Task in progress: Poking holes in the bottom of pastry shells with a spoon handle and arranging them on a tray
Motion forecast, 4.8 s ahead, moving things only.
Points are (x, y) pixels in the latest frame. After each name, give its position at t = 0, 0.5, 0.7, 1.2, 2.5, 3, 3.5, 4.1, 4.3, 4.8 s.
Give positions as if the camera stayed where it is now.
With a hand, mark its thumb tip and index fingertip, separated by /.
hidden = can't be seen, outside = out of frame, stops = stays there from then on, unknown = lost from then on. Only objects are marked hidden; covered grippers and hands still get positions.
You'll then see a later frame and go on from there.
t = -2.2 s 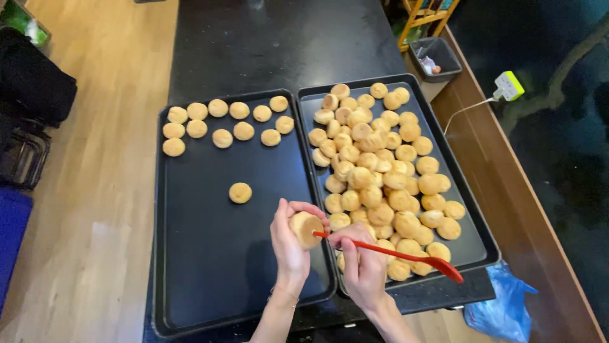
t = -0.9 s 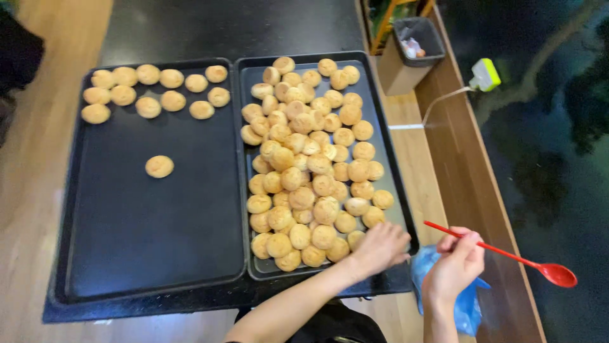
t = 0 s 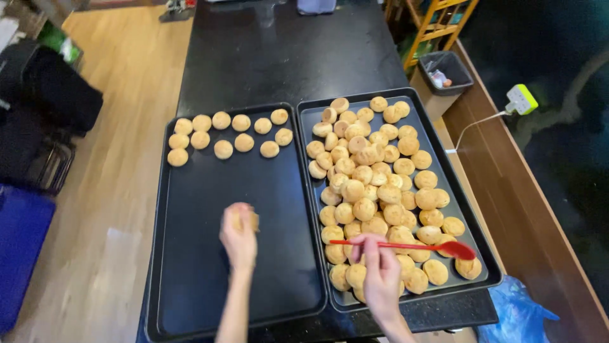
red long-handled spoon: (409, 247) (445, 272) (495, 252) (512, 224) (319, 250) (422, 227) (475, 227) (440, 221) (394, 226) (428, 270)
round pastry shell: (247, 221) (380, 236) (409, 240) hidden hidden hidden hidden hidden hidden hidden
round pastry shell: (223, 149) (223, 149) (223, 149) (223, 149) (276, 216) (348, 215) (406, 171) hidden hidden hidden
round pastry shell: (269, 149) (269, 149) (269, 149) (269, 149) (269, 149) (269, 149) (269, 149) (265, 151) (301, 193) (365, 228)
left hand: (242, 211)/(248, 208) (375, 222)/(393, 223) (415, 222)/(423, 221) (336, 191)/(332, 182) (267, 198)/(287, 210) (350, 204)/(360, 211) (417, 176)/(411, 164) (270, 154)/(263, 140) (291, 173)/(300, 176) (355, 204)/(376, 217)
right hand: (372, 240)/(351, 243) (400, 243)/(386, 243) (444, 237)/(424, 236) (485, 219)/(465, 221) (288, 222)/(281, 221) (377, 219)/(362, 226) (453, 214)/(448, 210) (415, 209)/(399, 207) (363, 208)/(347, 208) (381, 236)/(367, 231)

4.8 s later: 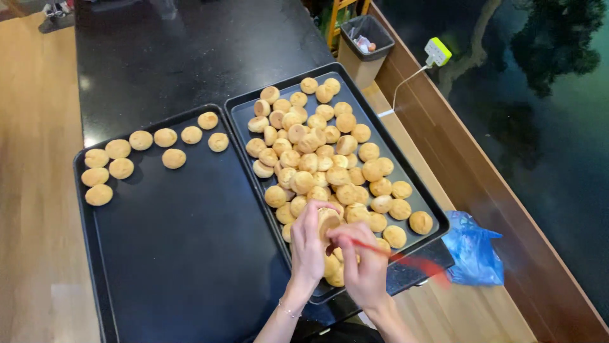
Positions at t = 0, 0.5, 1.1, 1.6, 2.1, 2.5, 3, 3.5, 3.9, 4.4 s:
red long-handled spoon: (395, 257) (465, 196) (460, 201) (365, 205) (345, 194) (348, 191) (342, 235) (393, 250) (427, 257) (488, 243)
round pastry shell: (328, 224) (399, 220) hidden hidden hidden hidden hidden hidden hidden hidden
round pastry shell: (96, 158) (96, 158) (96, 158) (92, 156) (213, 193) (229, 206) stops
round pastry shell: (141, 140) (141, 140) (141, 140) (141, 140) (141, 140) (170, 133) (255, 228) (317, 241) (359, 252) (417, 237)
round pastry shell: (121, 168) (121, 168) (121, 168) (121, 168) (238, 202) (236, 248) (234, 317) stops
round pastry shell: (94, 176) (94, 176) (94, 176) (151, 195) (211, 214) (235, 229) stops
round pastry shell: (98, 195) (98, 195) (98, 195) (98, 195) (201, 236) (227, 253) stops
left hand: (312, 208)/(335, 214) (406, 213)/(408, 197) (324, 163)/(316, 144) (109, 154)/(90, 143) (194, 168)/(187, 162) (181, 136)/(172, 125) (237, 208)/(267, 214) (309, 221)/(330, 234) (366, 250)/(365, 235) (430, 242)/(423, 224)
right hand: (345, 236)/(330, 233) (435, 207)/(415, 216) (428, 192)/(413, 193) (341, 200)/(332, 203) (321, 192)/(311, 195) (325, 187)/(312, 190) (298, 224)/(282, 227) (336, 243)/(323, 246) (390, 249)/(374, 255) (456, 236)/(442, 241)

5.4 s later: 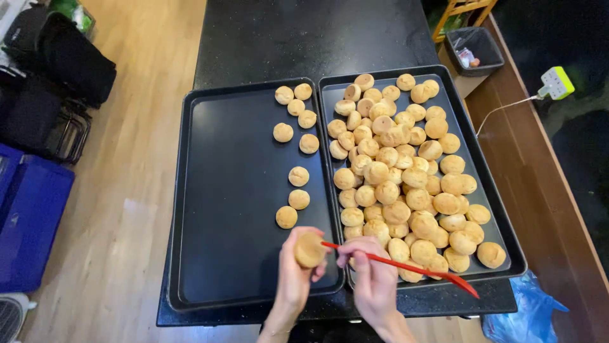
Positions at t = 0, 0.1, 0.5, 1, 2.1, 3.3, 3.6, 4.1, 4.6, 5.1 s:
red long-handled spoon: (404, 267) (401, 256) (449, 258) (540, 266) (428, 252) (558, 246) (477, 216) (412, 243) (489, 222) (525, 227)
round pastry shell: (310, 249) (317, 242) (370, 236) hidden hidden hidden hidden hidden hidden hidden
round pastry shell: (299, 199) (299, 199) (299, 199) (299, 199) (299, 199) (299, 199) (300, 197) (353, 224) (426, 183) hidden
round pastry shell: (286, 217) (286, 217) (286, 217) (286, 217) (372, 231) hidden hidden hidden hidden hidden
left hand: (295, 232)/(319, 238) (302, 222)/(330, 237) (365, 217)/(381, 229) (437, 210)/(419, 183) (369, 209)/(386, 224) (350, 154)/(348, 135) (310, 192)/(300, 187) (346, 198)/(359, 214) (440, 168)/(436, 179) (324, 145)/(317, 134)
right hand: (364, 251)/(345, 251) (355, 249)/(336, 251) (408, 242)/(388, 241) (506, 244)/(486, 241) (382, 234)/(373, 233) (523, 227)/(499, 225) (440, 207)/(421, 209) (368, 220)/(356, 222) (469, 204)/(454, 201) (493, 205)/(474, 200)

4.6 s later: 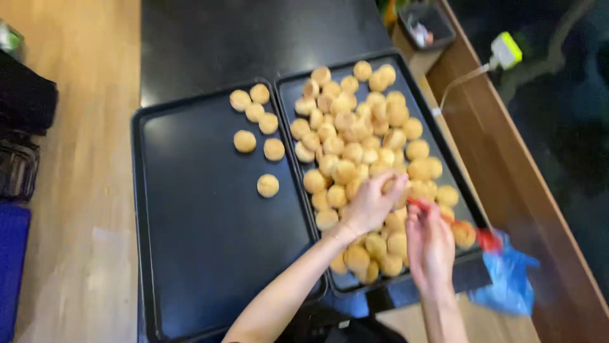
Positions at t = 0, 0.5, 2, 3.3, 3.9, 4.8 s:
red long-handled spoon: (455, 223) (488, 225) (504, 233) (411, 248) (439, 223) (264, 189)
round pastry shell: (245, 141) (245, 141) (245, 141) (337, 224) (323, 129) hidden
left hand: (402, 176)/(400, 187) (286, 159)/(277, 149) (382, 137)/(367, 132) (330, 208)/(342, 212) (330, 135)/(318, 131) (199, 237)/(195, 227)
right hand: (434, 207)/(421, 204) (457, 206)/(439, 202) (466, 214)/(446, 211) (364, 226)/(349, 227) (410, 215)/(393, 216) (260, 189)/(258, 202)

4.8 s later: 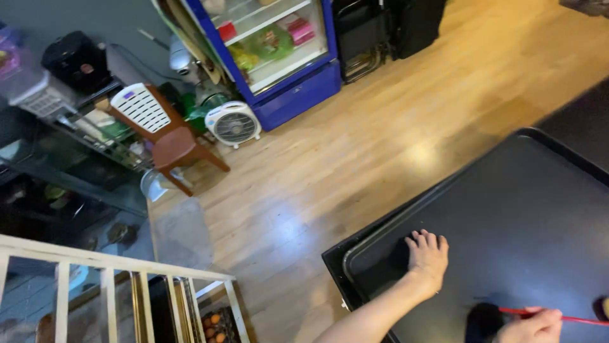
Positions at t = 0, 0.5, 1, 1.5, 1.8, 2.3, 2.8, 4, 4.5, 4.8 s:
red long-handled spoon: (561, 318) (554, 307) (558, 303) outside outside outside outside outside outside outside
left hand: (437, 250)/(440, 239) (428, 295)/(437, 232) (435, 244)/(436, 227) outside outside outside outside outside outside outside
right hand: (560, 314)/(530, 311) (533, 304)/(512, 307) (537, 300)/(513, 298) outside outside outside outside outside outside outside

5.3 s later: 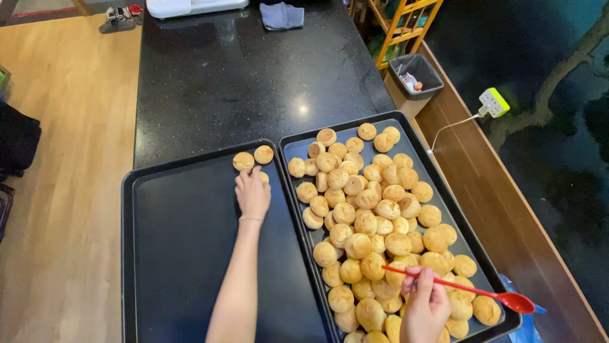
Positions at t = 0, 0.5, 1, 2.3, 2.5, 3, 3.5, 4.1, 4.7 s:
red long-handled spoon: (462, 287) outside outside (500, 310) (482, 309) outside outside outside outside
round pastry shell: (244, 161) (244, 161) (244, 161) hidden hidden (332, 321) (333, 333) (303, 334) (286, 315)
round pastry shell: (261, 178) (349, 320) (387, 342) hidden hidden hidden hidden hidden hidden
round pastry shell: (264, 154) (264, 154) (264, 154) (264, 154) (265, 188) (327, 284) (328, 299) (287, 292) (244, 322)
left hand: (265, 184)/(259, 168) (330, 296)/(356, 306) (379, 325)/(401, 341) (272, 171)/(262, 152) (269, 201)/(261, 188) (319, 312)/(333, 317) (319, 326)/(331, 322) (285, 320)/(295, 321) (269, 298)/(288, 310)
right hand: (430, 271)/(408, 272) outside outside (470, 288)/(447, 285) (448, 291)/(426, 289) outside outside outside outside

